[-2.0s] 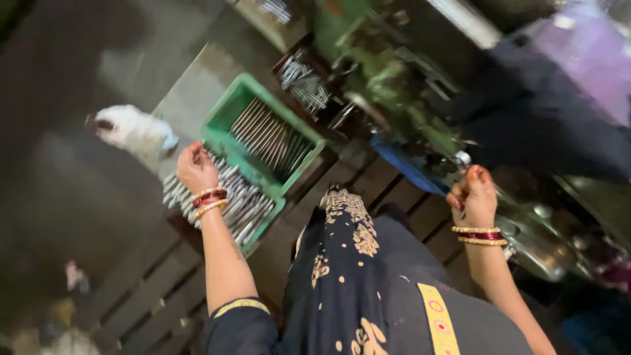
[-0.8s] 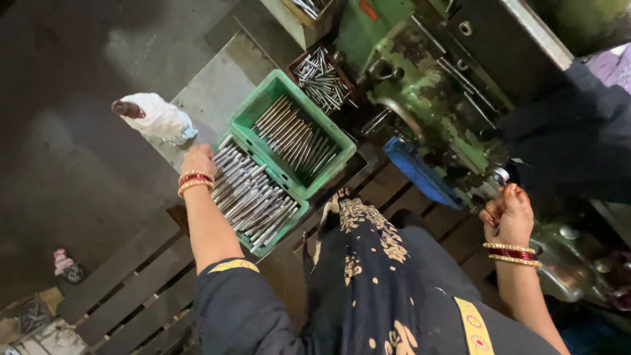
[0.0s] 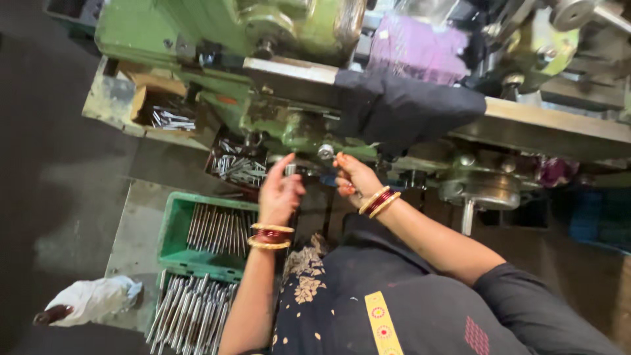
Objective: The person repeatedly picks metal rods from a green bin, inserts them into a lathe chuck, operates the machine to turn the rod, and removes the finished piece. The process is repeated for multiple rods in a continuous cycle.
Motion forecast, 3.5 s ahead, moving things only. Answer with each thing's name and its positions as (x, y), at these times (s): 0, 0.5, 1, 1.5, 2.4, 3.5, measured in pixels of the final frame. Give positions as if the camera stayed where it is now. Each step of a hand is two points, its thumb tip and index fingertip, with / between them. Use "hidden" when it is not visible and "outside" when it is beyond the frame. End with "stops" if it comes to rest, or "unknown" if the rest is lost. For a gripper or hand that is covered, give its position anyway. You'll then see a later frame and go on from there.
steel rod: hidden outside outside outside outside (415, 21)
steel rod: (291, 176) (320, 182) (329, 156) (313, 163) (417, 24) outside
metal driving dog clamp: (326, 153) (327, 143) (337, 146) (344, 180) hidden outside
tailstock lever with black knob: (611, 18) (611, 18) (611, 18) (611, 18) (611, 18) (568, 38)
left hand: (293, 181)/(288, 160) (319, 153)/(318, 140) (335, 155)/(333, 141) (352, 173)/(332, 176) outside outside
right hand: (341, 155)/(340, 165) (340, 148)/(341, 146) (350, 152)/(349, 155) (339, 183)/(340, 193) (567, 42)/(564, 45) (576, 66)/(572, 67)

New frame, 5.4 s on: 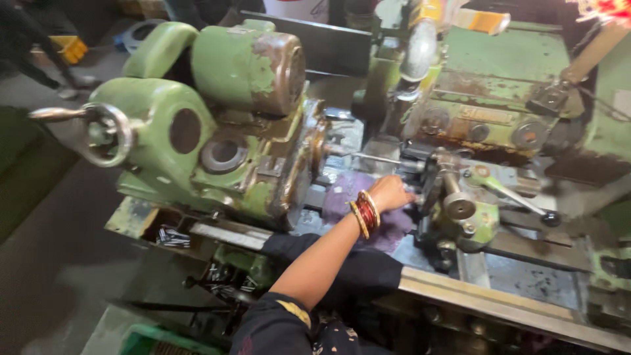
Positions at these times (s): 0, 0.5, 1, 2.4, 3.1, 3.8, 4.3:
steel rod: hidden (206, 246) (165, 303) (177, 316) (224, 291) (224, 291) (246, 318)
metal driving dog clamp: (411, 195) (210, 242) (169, 294) (164, 288) (214, 257) (214, 255) (245, 282)
U-shaped metal snap gauge: (268, 166) (268, 166) hidden (242, 232) (202, 299) (213, 309) (250, 330)
left hand: (415, 192)/(401, 192) (212, 246)/(208, 254) (168, 300)/(171, 305) (163, 298)/(166, 293) (206, 265)/(223, 257) (205, 268)/(223, 260) (236, 294)/(251, 294)

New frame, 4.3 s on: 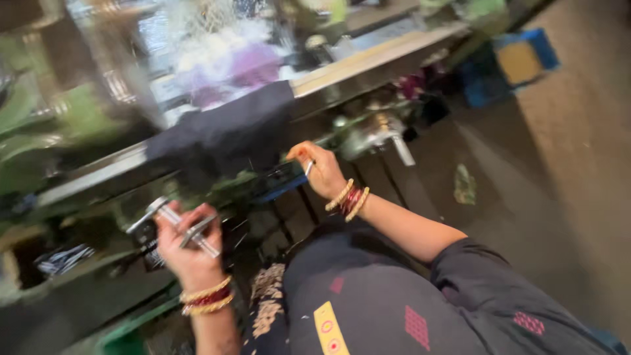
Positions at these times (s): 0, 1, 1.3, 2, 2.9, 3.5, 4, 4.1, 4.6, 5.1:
steel rod: (187, 230) (228, 283) (229, 252) (176, 222) (146, 249) (77, 324) (121, 299) (121, 299) (171, 242) (183, 234)
metal driving dog clamp: (158, 206) (193, 279) (194, 247) (130, 220) (100, 230) (16, 341) (115, 293) (116, 297) (174, 237) (186, 230)
U-shaped metal snap gauge: (196, 231) (240, 272) (240, 240) (187, 226) (171, 235) (141, 164) outside stops
left hand: (157, 220)/(173, 209) (195, 289)/(205, 273) (195, 254)/(206, 240) (140, 223)/(154, 217) (97, 245)/(116, 233) (13, 342)/(41, 325) (119, 288)/(116, 291) (128, 282)/(118, 288) (179, 230)/(151, 229) (193, 220)/(172, 218)
right hand: (301, 159)/(295, 158) (391, 136)/(383, 132) (363, 154)/(354, 150) (214, 218)/(194, 213) (212, 210)/(184, 217) (165, 154)/(155, 154) (27, 88)/outside (111, 161)/(86, 155) (182, 221)/(184, 225) (195, 207)/(200, 215)

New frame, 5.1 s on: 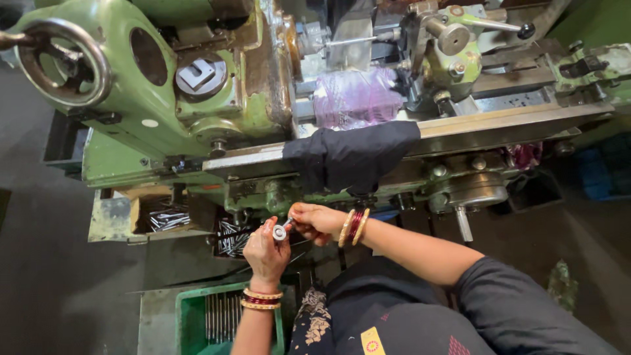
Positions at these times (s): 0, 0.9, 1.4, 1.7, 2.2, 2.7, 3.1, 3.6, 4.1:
steel rod: (278, 235) (264, 292) hidden hidden hidden hidden hidden hidden hidden
steel rod: hidden hidden hidden outside outside (250, 313) (279, 261) (307, 213) (327, 206)
metal driving dog clamp: (280, 232) (317, 184) (344, 171) (331, 174) (353, 176) (298, 209) (272, 223) (310, 204) hidden
left hand: (289, 225)/(275, 217) (268, 277)/(267, 286) outside outside outside (214, 267)/(225, 262) (274, 236)/(266, 216) (314, 213)/(302, 198) (380, 213)/(364, 219)
right hand: (292, 215)/(293, 223) (329, 177)/(330, 181) (354, 168)/(359, 173) (342, 169)/(347, 174) (364, 171)/(369, 177) (312, 208)/(314, 214) (290, 221)/(291, 234) (325, 192)/(323, 202) (363, 225)/(358, 243)

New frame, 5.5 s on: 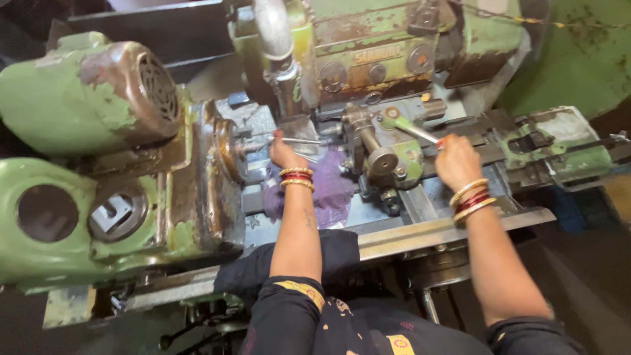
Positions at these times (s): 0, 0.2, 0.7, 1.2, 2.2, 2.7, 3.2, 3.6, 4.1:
steel rod: (298, 141) (301, 149) (298, 157) (295, 153) (294, 155) (294, 155) (291, 157) (290, 156) hidden
steel rod: (302, 158) (298, 161) (297, 147) (297, 138) (294, 140) (295, 139) (294, 141) (296, 140) (289, 139)
metal driving dog clamp: hidden hidden (273, 146) (270, 142) (265, 144) (267, 143) (264, 144) (265, 145) (252, 146)
tailstock lever with black knob: (418, 132) (423, 123) (422, 122) (423, 128) (419, 133) (420, 133) (420, 132) (429, 128) (431, 127)
left hand: (273, 128)/(277, 127) (277, 131)/(282, 133) (272, 134)/(277, 133) (268, 131)/(277, 130) (269, 131)/(273, 131) (267, 135)/(275, 131) (269, 131)/(272, 130) (269, 132)/(273, 131) (329, 167)/(314, 163)
right hand: (446, 144)/(444, 143) (453, 130)/(450, 128) (454, 131)/(451, 127) (449, 137)/(447, 134) (446, 151)/(444, 146) (448, 151)/(445, 146) (449, 154)/(445, 146) (473, 136)/(464, 125) (525, 232)/(525, 227)

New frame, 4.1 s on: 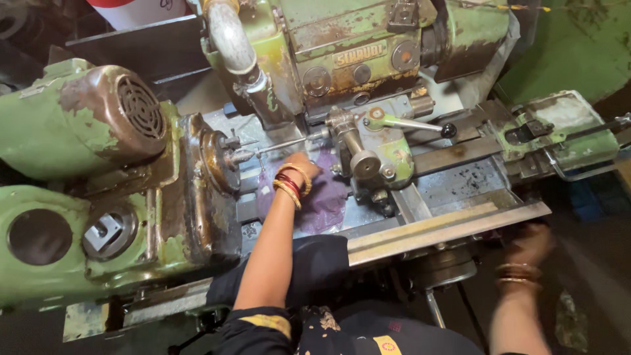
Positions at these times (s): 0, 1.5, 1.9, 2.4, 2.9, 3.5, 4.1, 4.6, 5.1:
metal driving dog clamp: hidden outside outside (231, 315) (293, 291) (294, 283) (290, 289) (228, 326) (217, 353)
left hand: (322, 170)/(307, 168) (220, 353)/(203, 352) outside outside outside outside outside outside/(207, 335) outside/(212, 341)
right hand: (527, 224)/(527, 219) (228, 336)/(230, 342) outside (244, 308)/(244, 309) (302, 292)/(307, 293) (303, 281)/(309, 286) (298, 289)/(301, 296) (243, 323)/(245, 337) (230, 336)/(237, 339)

